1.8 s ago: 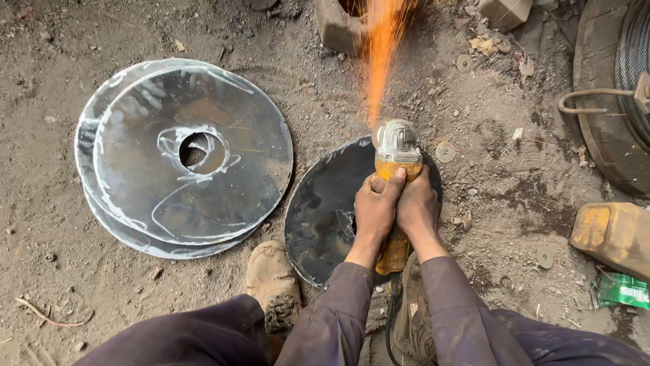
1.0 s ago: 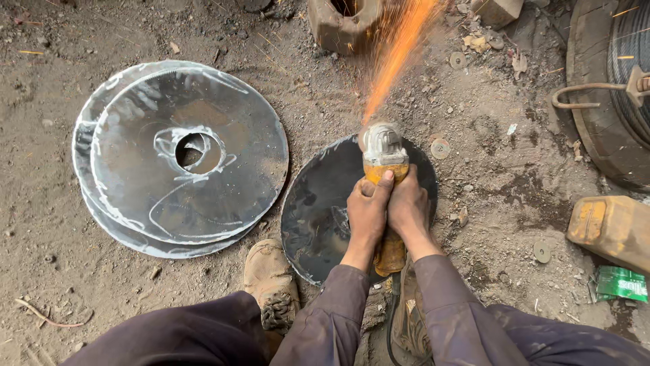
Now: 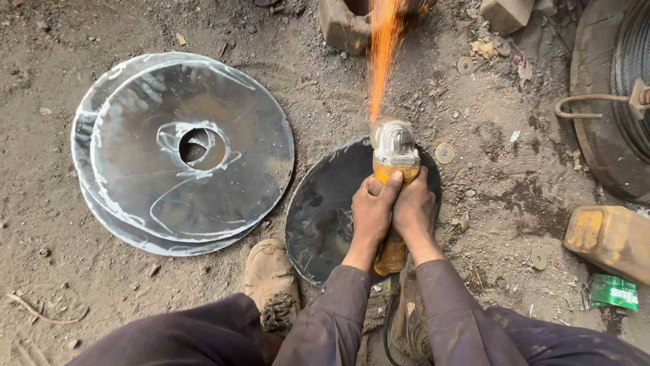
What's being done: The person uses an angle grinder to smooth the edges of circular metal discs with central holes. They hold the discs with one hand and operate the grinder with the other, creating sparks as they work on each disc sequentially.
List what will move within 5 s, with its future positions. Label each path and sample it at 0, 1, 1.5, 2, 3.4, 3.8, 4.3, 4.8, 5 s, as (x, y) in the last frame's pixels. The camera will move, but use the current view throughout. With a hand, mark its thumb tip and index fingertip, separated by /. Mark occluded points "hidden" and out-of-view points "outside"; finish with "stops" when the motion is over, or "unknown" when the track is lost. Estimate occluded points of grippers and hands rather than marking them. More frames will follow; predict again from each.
yellow angle grinder: (395, 179) (406, 174) (417, 172) (411, 176) (406, 177) (413, 180) (412, 181) (407, 186) (399, 178)
left hand: (400, 172)/(391, 180) (409, 169)/(396, 181) (425, 164)/(410, 173) (418, 168)/(401, 179) (413, 170)/(398, 184) (421, 174)/(406, 187) (423, 171)/(409, 187) (416, 179)/(401, 193) (407, 167)/(394, 186)
right hand: (400, 173)/(412, 171) (411, 165)/(419, 165) (417, 165)/(425, 164) (406, 169)/(425, 164) (406, 172)/(415, 172) (413, 175)/(423, 173) (417, 174)/(424, 172) (407, 181)/(416, 177) (392, 175)/(412, 169)

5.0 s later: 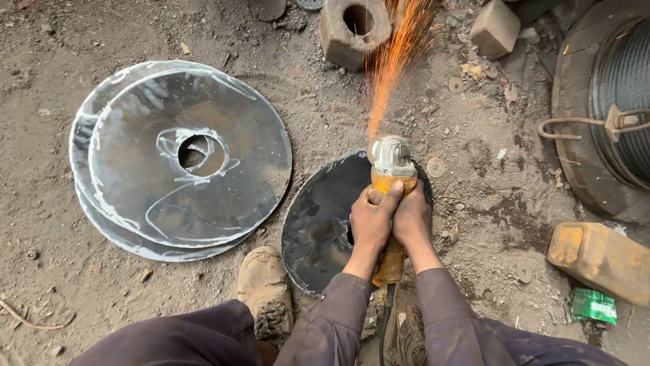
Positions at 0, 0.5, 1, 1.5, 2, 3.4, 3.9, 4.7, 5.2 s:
yellow angle grinder: (393, 191) (408, 194) (402, 194) (431, 177) (468, 249) hidden (606, 312) outside (589, 335)
dark metal disc with central hole: (357, 228) (357, 228) (357, 228) (357, 228) (357, 228) (327, 236) (341, 239) (321, 263) (322, 250)
left hand: (401, 181)/(389, 198) (416, 184)/(405, 197) (407, 185)/(400, 195) (440, 169)/(427, 179) (475, 244)/(468, 239) (423, 241)/(432, 225) (435, 254)/(424, 231) (349, 236)/(322, 233) (343, 199)/(313, 201)
right hand: (387, 188)/(405, 183) (394, 192)/(419, 190) (398, 189)/(414, 184) (423, 173)/(429, 170) (464, 233)/(470, 226) unknown

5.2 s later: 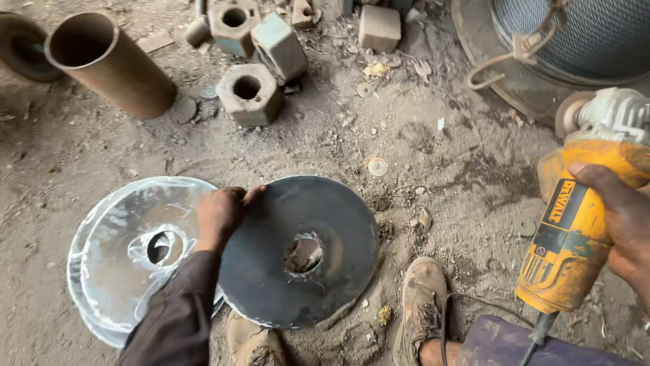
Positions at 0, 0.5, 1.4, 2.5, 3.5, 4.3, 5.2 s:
yellow angle grinder: (583, 198) (589, 267) (496, 343) (493, 300) (306, 245) (302, 240) (327, 243)
dark metal disc with central hole: (301, 253) (294, 303) (292, 311) (307, 365) (242, 284) stops
left hand: (264, 186)/(245, 202) (243, 252)/(237, 239) outside/(296, 344) outside/(319, 359) (293, 265)/(286, 246) (284, 244)/(285, 238) (316, 244)/(307, 239)
right hand: (576, 171)/(571, 165) (574, 237)/(589, 213) (490, 336)/(519, 265) (478, 290)/(504, 243) (298, 240)/(319, 229) (316, 224)/(321, 220) (317, 234)/(326, 229)

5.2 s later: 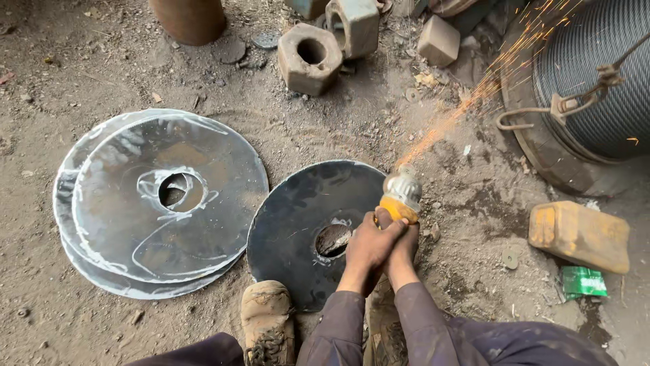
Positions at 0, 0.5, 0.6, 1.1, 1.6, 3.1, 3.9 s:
yellow angle grinder: (396, 222) (349, 203) (357, 204) (362, 210) (357, 206) (319, 222) (351, 205)
left hand: (406, 219)/(376, 212) (352, 196)/(344, 194) (362, 197)/(350, 194) (368, 204)/(355, 200) (363, 198)/(354, 198) (320, 217)/(320, 200) (355, 195)/(349, 191)
right hand: (380, 211)/(384, 208) (347, 200)/(359, 195) (356, 199)/(367, 192) (365, 204)/(376, 201) (344, 208)/(371, 195) (314, 225)/(335, 199) (333, 209)/(369, 193)

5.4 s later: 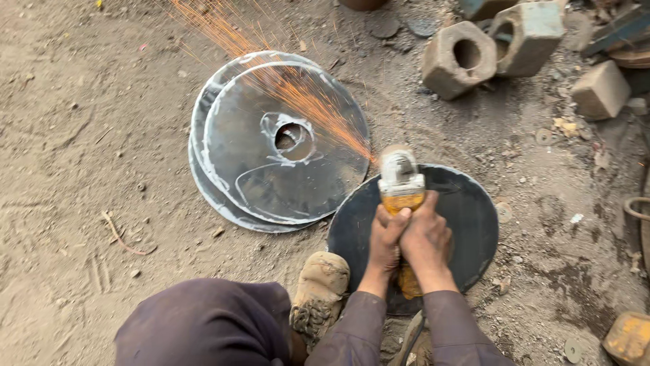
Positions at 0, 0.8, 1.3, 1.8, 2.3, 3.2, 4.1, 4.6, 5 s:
yellow angle grinder: (404, 208) (407, 224) (402, 228) (409, 226) (402, 221) (406, 235) (394, 230) (408, 239) (401, 245)
left hand: (412, 203)/(413, 194) (406, 220)/(405, 211) (402, 228)/(401, 216) (407, 224)/(407, 211) (396, 214)/(398, 200) (399, 231)/(402, 214) (393, 233)/(393, 212) (407, 238)/(406, 223) (400, 244)/(403, 226)
right hand: (385, 210)/(423, 199) (395, 222)/(424, 211) (391, 232)/(419, 215) (396, 227)/(424, 213) (389, 224)/(420, 206) (401, 233)/(420, 218) (393, 230)/(411, 212) (405, 236)/(424, 220) (398, 242)/(419, 225)

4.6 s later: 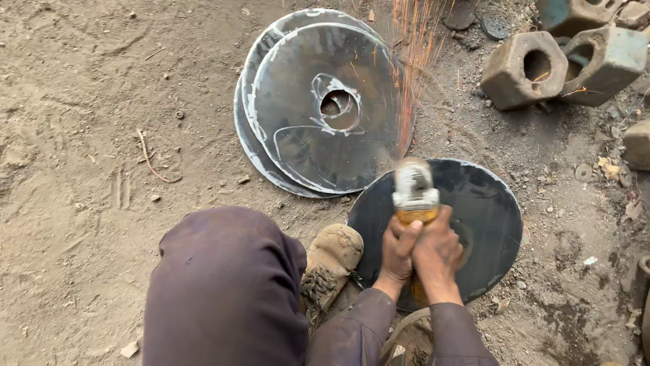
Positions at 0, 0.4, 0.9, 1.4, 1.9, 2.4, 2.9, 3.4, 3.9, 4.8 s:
yellow angle grinder: (417, 221) (410, 223) (402, 220) (397, 229) (386, 233) (399, 225) (446, 208) (527, 276) (429, 224) (438, 220)
left hand: (421, 214)/(421, 203) (415, 217)/(419, 203) (405, 216)/(413, 199) (402, 227)/(410, 209) (393, 231)/(401, 212) (405, 222)/(411, 202) (470, 199)/(471, 193) (563, 304)/(530, 244) (440, 207)/(432, 198) (461, 203)/(437, 199)
right hand: (414, 218)/(436, 209) (406, 222)/(430, 212) (394, 226)/(424, 212) (393, 231)/(417, 216) (371, 244)/(406, 218) (392, 227)/(419, 213) (423, 202)/(467, 201) (508, 253)/(542, 248) (419, 219)/(454, 220) (426, 207)/(461, 210)

